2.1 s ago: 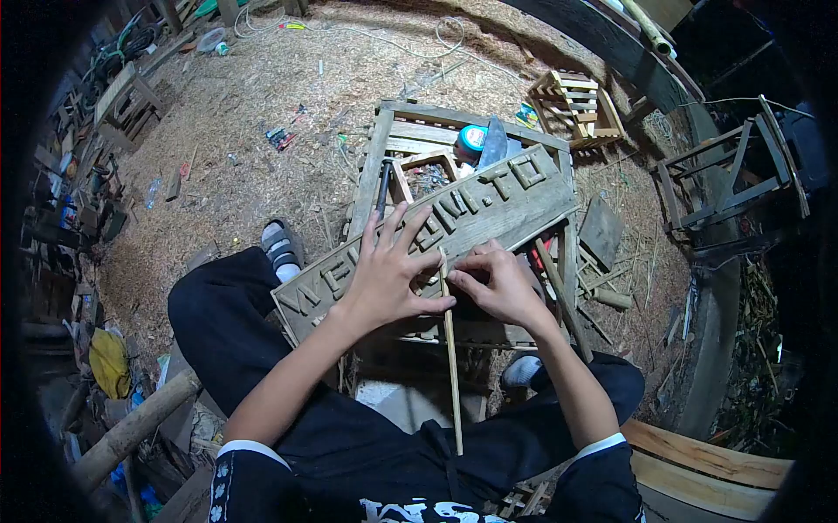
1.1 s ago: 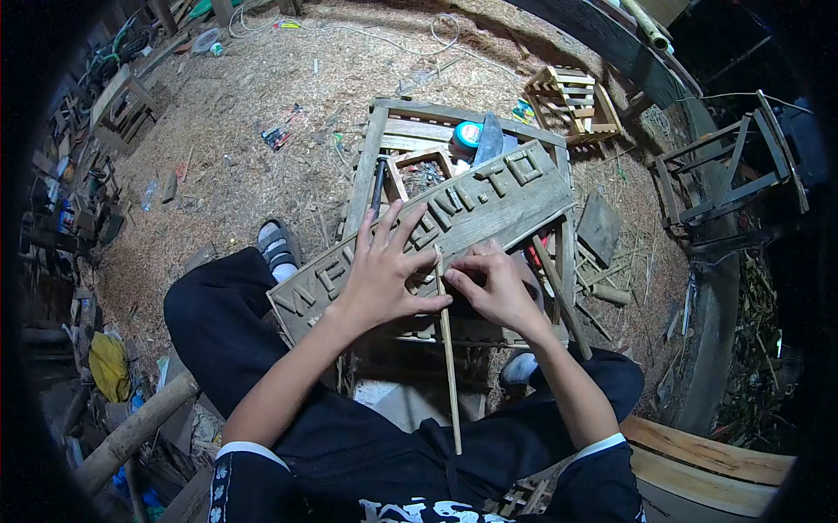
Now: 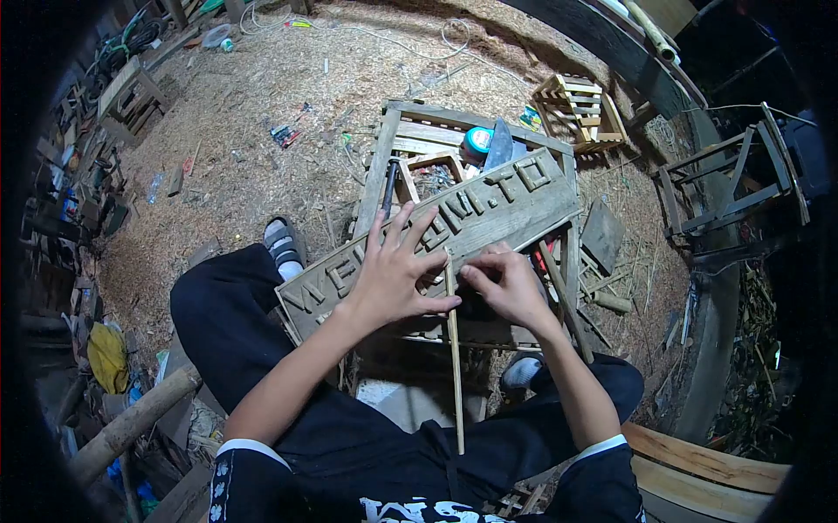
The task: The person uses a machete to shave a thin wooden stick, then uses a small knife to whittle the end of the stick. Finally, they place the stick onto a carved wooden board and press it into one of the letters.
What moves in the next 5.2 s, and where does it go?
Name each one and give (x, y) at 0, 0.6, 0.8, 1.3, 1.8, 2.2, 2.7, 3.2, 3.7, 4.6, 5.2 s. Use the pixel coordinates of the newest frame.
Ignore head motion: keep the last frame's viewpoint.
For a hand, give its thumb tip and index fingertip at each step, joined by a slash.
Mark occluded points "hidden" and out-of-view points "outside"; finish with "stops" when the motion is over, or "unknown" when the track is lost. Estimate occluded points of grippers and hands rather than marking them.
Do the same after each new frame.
right hand: (460, 272)/(463, 266) (459, 272)/(461, 269) (466, 270)/(467, 266) (459, 275)/(461, 270) (457, 274)/(461, 270) (461, 275)/(463, 272) (460, 274)/(464, 270) (463, 272)/(466, 268) (463, 270)/(465, 264) (462, 274)/(465, 270) (464, 256)/(469, 249)

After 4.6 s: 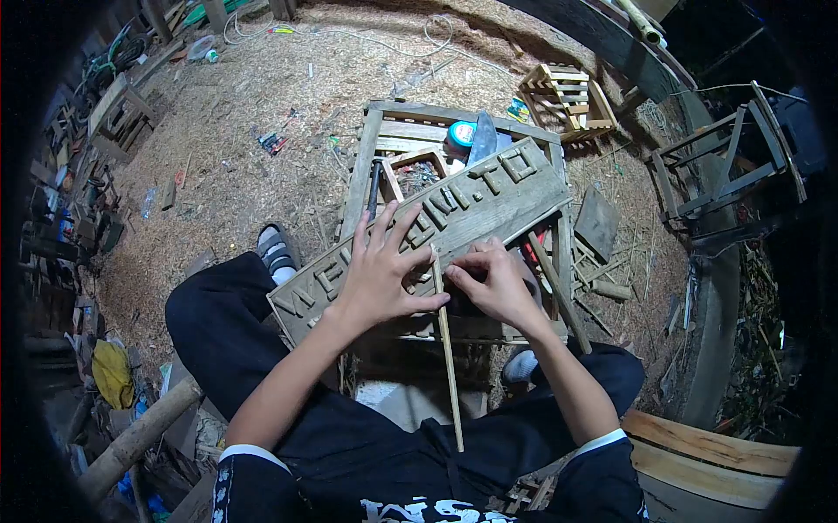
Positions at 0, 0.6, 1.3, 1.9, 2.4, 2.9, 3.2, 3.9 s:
thin wooden stick: (448, 346) (447, 346) (439, 332) (434, 349) (426, 323) (515, 344) (549, 327) (463, 282)
left hand: (442, 296)/(425, 255) (440, 295)/(424, 257) (440, 285)/(433, 259) (442, 291)/(437, 263) (475, 313)/(478, 297) (563, 341)/(583, 329) (574, 339)/(599, 328) (482, 315)/(523, 304)
right hand: (450, 270)/(453, 266) (451, 252)/(456, 245) (428, 173)/(431, 166) (455, 262)/(441, 238) (514, 289)/(514, 277) (603, 333)/(617, 326) (614, 344)/(626, 338) (563, 317)/(570, 301)

